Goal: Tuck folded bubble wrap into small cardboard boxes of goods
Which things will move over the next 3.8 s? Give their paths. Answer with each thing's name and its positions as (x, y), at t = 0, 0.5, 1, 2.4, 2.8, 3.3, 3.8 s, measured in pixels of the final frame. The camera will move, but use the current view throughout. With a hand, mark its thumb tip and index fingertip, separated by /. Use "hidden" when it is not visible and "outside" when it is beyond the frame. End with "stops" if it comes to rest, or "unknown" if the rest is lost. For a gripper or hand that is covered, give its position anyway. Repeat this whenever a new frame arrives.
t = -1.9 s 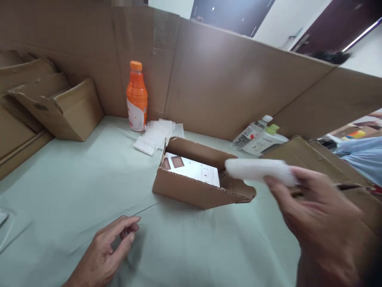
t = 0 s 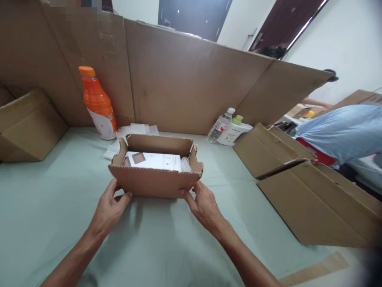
cardboard box with white carton: (155, 169) (195, 198) (237, 187) (284, 158) (197, 150) stops
left hand: (135, 191)/(131, 179) (147, 209)/(144, 195) (176, 201)/(169, 182) (236, 170)/(233, 154) (224, 182)/(230, 170) (161, 219)/(170, 204) (87, 206)/(97, 191)
right hand: (186, 191)/(185, 184) (209, 233)/(216, 207) (228, 211)/(247, 189) (231, 185)/(233, 174) (230, 185)/(227, 179) (228, 181)/(226, 178) (189, 173)/(192, 162)

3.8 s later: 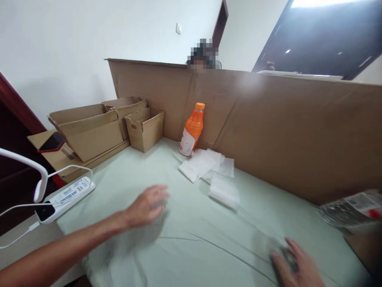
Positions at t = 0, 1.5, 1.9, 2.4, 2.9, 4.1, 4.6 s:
cardboard box with red snack packets: (145, 129) (145, 129) (150, 187) (186, 220) (183, 197) (199, 203) (199, 203)
folded bubble wrap: (224, 192) (226, 191) (225, 191) (233, 198) (240, 204) outside outside
left hand: (161, 207)/(170, 198) (108, 179)/(106, 162) (124, 196)/(121, 178) (146, 228)/(141, 209) (163, 212)/(154, 195) outside outside
right hand: (274, 250)/(281, 236) (230, 201)/(234, 193) (195, 215)/(193, 201) (219, 279)/(224, 248) (240, 202)/(239, 206) outside outside

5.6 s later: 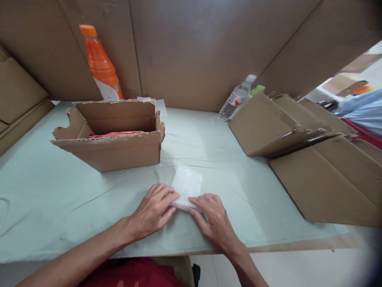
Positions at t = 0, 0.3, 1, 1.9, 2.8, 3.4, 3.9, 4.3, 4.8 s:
folded bubble wrap: (186, 188) (184, 201) (170, 213) (112, 120) (121, 126) stops
left hand: (173, 207)/(181, 199) (172, 203)/(177, 194) (163, 214)/(166, 186) (86, 160)/(98, 157) (171, 224)/(191, 211) (185, 276)/(211, 273) outside outside/(220, 286) (204, 266)/(208, 237)
right hand: (193, 209)/(186, 203) (190, 218)/(187, 205) (180, 216)/(178, 210) (126, 117)/(130, 124) (217, 135)/(211, 132) (195, 148)/(196, 147) (193, 149)/(193, 148) (190, 148)/(190, 147) (182, 149)/(184, 146)

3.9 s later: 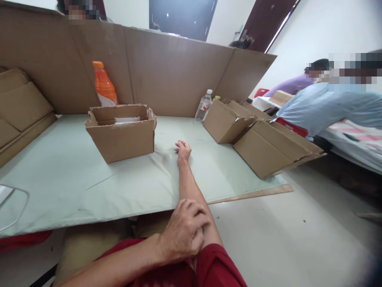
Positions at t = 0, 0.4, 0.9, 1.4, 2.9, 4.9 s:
cardboard box with red snack packets: (122, 133) (122, 133) (122, 133) (122, 133) (178, 154) hidden
left hand: (200, 231)/(212, 226) (199, 219)/(203, 207) (193, 201)/(194, 185) (188, 230)/(194, 212) (151, 159)/(149, 154) unknown
right hand: (179, 138)/(179, 139) (177, 139)/(177, 139) (170, 140)/(172, 139) (169, 141)/(172, 139) unknown

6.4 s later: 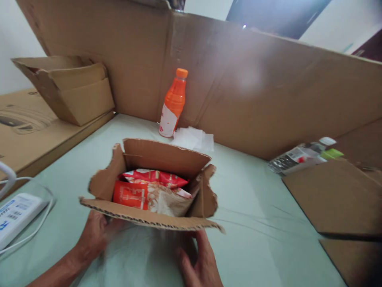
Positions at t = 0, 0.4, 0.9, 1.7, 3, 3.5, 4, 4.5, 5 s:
cardboard box with red and beige snack bags: (154, 190) (122, 163) (126, 161) (160, 174) (166, 175) stops
folded bubble wrap: (186, 140) (186, 140) (189, 151) (219, 233) (208, 257) (210, 268) (209, 259) (213, 268) (204, 267)
left hand: (124, 210)/(120, 203) (109, 194)/(100, 180) (113, 193)/(104, 183) (127, 193)/(127, 184) (187, 271)/(192, 237) outside/(206, 277) (191, 257)/(198, 238) (188, 285)/(206, 271) (194, 265)/(194, 242)
right hand: (183, 249)/(190, 219) (182, 179)/(177, 170) (192, 165)/(188, 164) (191, 214)/(188, 185) outside outside outside outside outside/(208, 285)

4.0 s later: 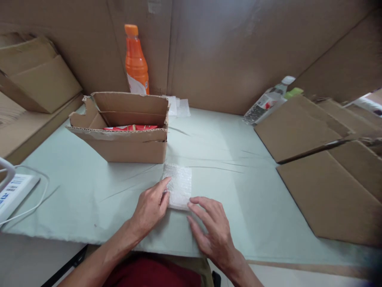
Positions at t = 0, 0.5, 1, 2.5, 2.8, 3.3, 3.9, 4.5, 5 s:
cardboard box with red and beige snack bags: (125, 129) (125, 129) (125, 129) (126, 134) (122, 134) (118, 127) (159, 130) (172, 152) (167, 147)
folded bubble wrap: (177, 187) (179, 191) (176, 195) hidden (107, 131) hidden hidden (166, 154) (166, 154)
left hand: (166, 191)/(172, 179) (162, 205)/(174, 194) (167, 194)/(169, 182) (98, 160)/(104, 150) (97, 158)/(104, 148) (90, 157)/(59, 135) (129, 149)/(122, 129) (134, 158)/(131, 143) (141, 162)/(137, 156)
right hand: (193, 215)/(186, 205) (189, 211)/(183, 214) (187, 210)/(179, 204) unknown

